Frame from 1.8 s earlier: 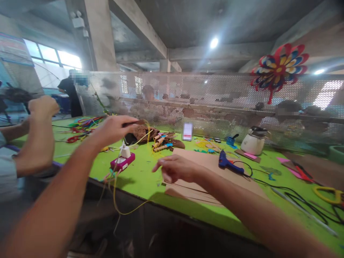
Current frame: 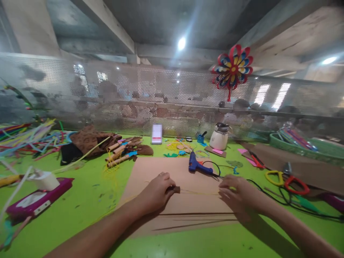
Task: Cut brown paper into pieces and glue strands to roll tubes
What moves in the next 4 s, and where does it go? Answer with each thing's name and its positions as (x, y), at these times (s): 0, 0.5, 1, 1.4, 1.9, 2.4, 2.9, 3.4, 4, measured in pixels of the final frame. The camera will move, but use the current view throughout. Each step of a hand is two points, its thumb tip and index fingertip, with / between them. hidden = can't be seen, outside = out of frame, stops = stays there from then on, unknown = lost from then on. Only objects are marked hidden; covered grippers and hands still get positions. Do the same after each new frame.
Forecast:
thin yellow string: (191, 192) (179, 189) (181, 189) (181, 187) (181, 189) (181, 190) (183, 192) (183, 192) (184, 188)
right hand: (221, 183)/(220, 188) (183, 182)/(183, 190) (184, 186)/(183, 190) (183, 187)/(183, 189) (184, 188)/(181, 189) (184, 189)/(181, 189) (187, 185)/(186, 190) (185, 188)/(186, 193) (185, 185)/(186, 187)

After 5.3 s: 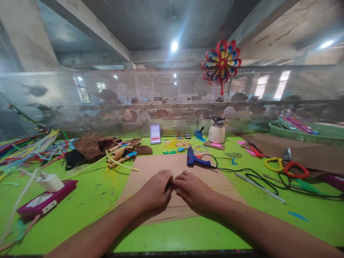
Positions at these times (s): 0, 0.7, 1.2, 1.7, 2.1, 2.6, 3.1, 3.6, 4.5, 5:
dark brown paper strip: (172, 185) (172, 185) (174, 183) (173, 185) (172, 185) (174, 186) (175, 185) (175, 184) (175, 183) (175, 178)
right hand: (177, 190)/(175, 191) (176, 189)/(177, 195) (177, 188)/(175, 190) (177, 187)/(176, 190) (178, 186)/(175, 190) (178, 187)/(179, 190) (180, 186)/(180, 189) (179, 186)/(179, 189) (194, 163)/(193, 164) (232, 154)/(231, 159)

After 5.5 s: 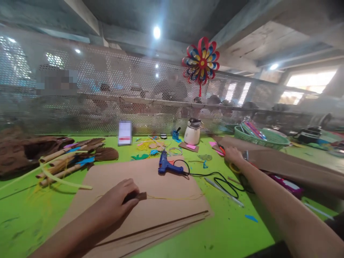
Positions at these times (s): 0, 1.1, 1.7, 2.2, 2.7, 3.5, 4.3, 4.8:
thin yellow string: (157, 198) (157, 197) (157, 198) (157, 198) (154, 196) (157, 197) (156, 203) (146, 210)
blue hot glue gun: (167, 166) (167, 166) (167, 166) (167, 166) (167, 165) (188, 147) (184, 151) (186, 157)
large roll of dark brown paper: (271, 158) (273, 160) (272, 155) (261, 164) (269, 189) stops
left hand: (139, 197)/(137, 199) (140, 196)/(138, 201) (141, 197)/(138, 201) (140, 193)/(139, 196) (135, 195)/(138, 195) (135, 196)/(138, 196) (134, 202)/(136, 201) (128, 205)/(131, 204)
right hand: (223, 154)/(225, 151) (222, 151)/(224, 149) (233, 141)/(237, 142) (213, 147)/(213, 151) (174, 174)/(173, 167) (192, 153)/(193, 150) (187, 153)/(189, 150) (169, 185)/(168, 185)

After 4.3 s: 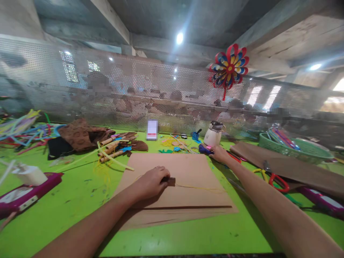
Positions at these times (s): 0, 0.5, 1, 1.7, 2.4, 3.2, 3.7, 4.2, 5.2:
dark brown paper strip: (170, 181) (168, 177) (108, 153) hidden hidden (94, 176) stops
thin yellow string: (185, 186) (178, 192) outside hidden hidden hidden hidden hidden outside
bent pale yellow pipe cleaner: (113, 160) (113, 160) (113, 160) (113, 160) (113, 160) (112, 150) (100, 120) hidden hidden
left hand: (168, 182)/(168, 182) (164, 183)/(166, 183) (106, 164)/(112, 156) (108, 168)/(102, 171) unknown
right hand: (209, 152)/(210, 150) (196, 175)/(194, 175) (180, 197)/(175, 195) (184, 186)/(185, 192) (184, 187)/(185, 196) (181, 195)/(183, 204) (181, 197)/(182, 204) (180, 199)/(181, 208) (182, 209)/(181, 197)

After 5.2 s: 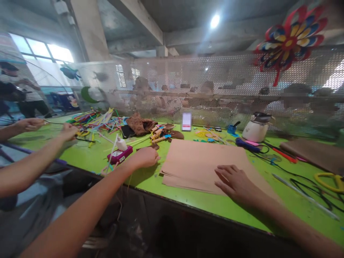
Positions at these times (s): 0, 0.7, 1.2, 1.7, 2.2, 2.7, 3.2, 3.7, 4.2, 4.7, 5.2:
light brown paper sheet: (204, 159) (204, 159) (204, 159) (204, 159) (207, 158) (207, 158) (208, 156) (209, 160) (208, 158) (211, 143) (215, 140)
left hand: (160, 158)/(154, 163) (144, 169)/(146, 177) (191, 183)/(191, 177) (199, 181)/(193, 172) (201, 176)/(197, 174) (202, 177)/(196, 178) (194, 168)/(190, 171) (195, 169)/(192, 173) (205, 183)/(199, 179) (202, 152)/(198, 147) (204, 158)/(201, 147)
right hand: (217, 182)/(215, 175) (218, 182)/(216, 174) (222, 186)/(221, 181) unknown

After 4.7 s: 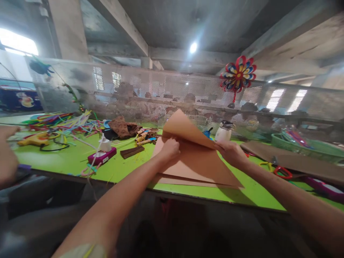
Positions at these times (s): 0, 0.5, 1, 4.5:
light brown paper sheet: (191, 143) (194, 141) (198, 134) (191, 176)
left hand: (184, 151)/(180, 148) (186, 157)/(183, 149) (185, 159)/(184, 148) (156, 153)/(158, 150)
right hand: (216, 145)/(215, 149) (212, 115)/(212, 118) (208, 95)/(212, 95) (206, 179)/(197, 179)

